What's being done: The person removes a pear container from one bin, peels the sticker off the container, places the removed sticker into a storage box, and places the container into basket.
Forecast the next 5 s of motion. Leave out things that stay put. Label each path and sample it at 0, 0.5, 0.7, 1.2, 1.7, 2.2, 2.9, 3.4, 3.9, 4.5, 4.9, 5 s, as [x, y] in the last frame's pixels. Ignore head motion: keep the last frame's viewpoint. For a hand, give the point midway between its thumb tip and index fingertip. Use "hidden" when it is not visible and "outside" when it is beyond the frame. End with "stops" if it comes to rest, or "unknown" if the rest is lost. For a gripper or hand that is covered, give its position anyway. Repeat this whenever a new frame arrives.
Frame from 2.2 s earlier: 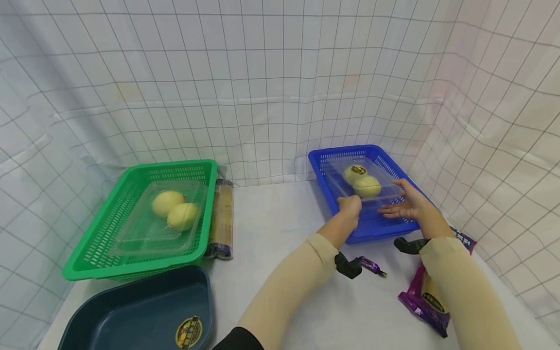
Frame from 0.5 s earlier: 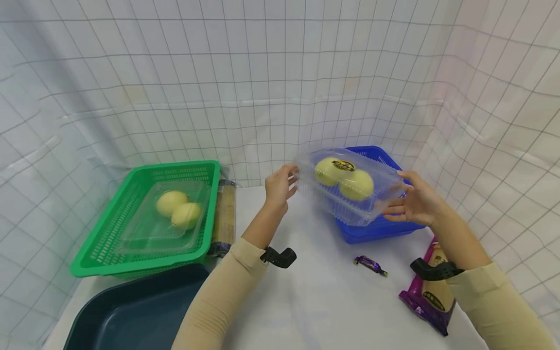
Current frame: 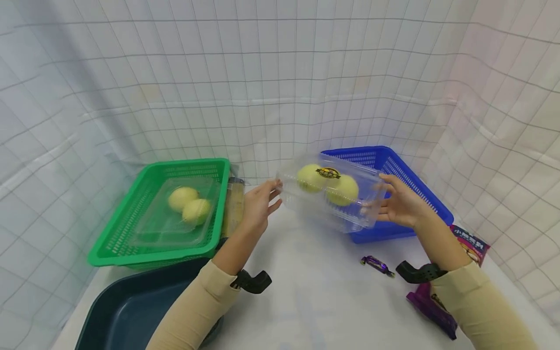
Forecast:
clear plastic container with two pears: [329, 191] [302, 200] [295, 204] [287, 217] [283, 229] [283, 233] stops
black and yellow sticker: [328, 173] [299, 183] [292, 188] [284, 207] [282, 221] [281, 224] stops
left hand: [270, 182] [245, 205] [240, 215] [233, 240] [235, 257] [237, 269] [236, 264] [235, 265] stops
right hand: [366, 180] [338, 182] [330, 184] [318, 197] [311, 210] [309, 211] [312, 209] [296, 212] [287, 223] stops

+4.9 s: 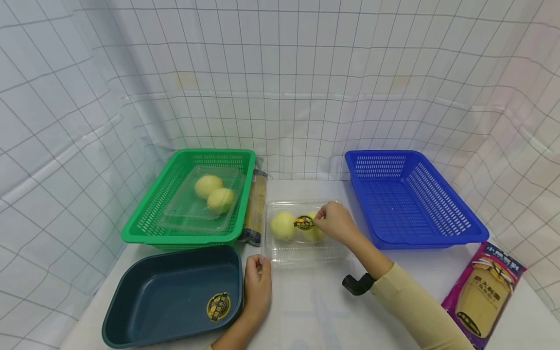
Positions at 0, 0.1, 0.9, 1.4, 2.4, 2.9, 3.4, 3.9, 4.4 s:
black and yellow sticker: [304, 223] [304, 223] [300, 220] [278, 227] [210, 266] [200, 285] [202, 289] [206, 285] [207, 286]
right hand: [308, 222] [308, 223] [302, 220] [281, 226] [212, 261] [201, 278] [204, 276] stops

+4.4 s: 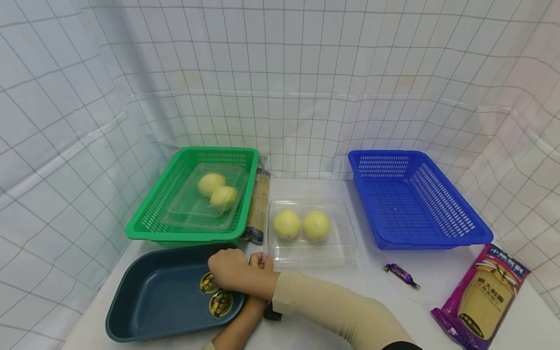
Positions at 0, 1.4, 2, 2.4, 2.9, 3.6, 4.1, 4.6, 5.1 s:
right hand: [209, 271] [248, 268] [292, 255] [325, 255] [353, 250] [345, 238] [341, 235] [340, 237] [347, 228]

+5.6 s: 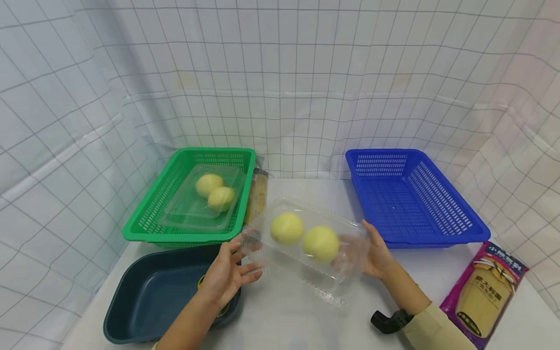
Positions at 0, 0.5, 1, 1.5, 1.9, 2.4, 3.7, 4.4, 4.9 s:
clear plastic container with two pears: [306, 248] [300, 250] [296, 237] [278, 213] [255, 208] [233, 199] [200, 179] stops
left hand: [237, 233] [231, 226] [229, 227] [227, 229] [203, 219] [181, 208] [161, 175] [158, 179] [154, 183]
right hand: [339, 230] [333, 237] [331, 229] [313, 214] [289, 210] [265, 204] [220, 192] [211, 192] [214, 190]

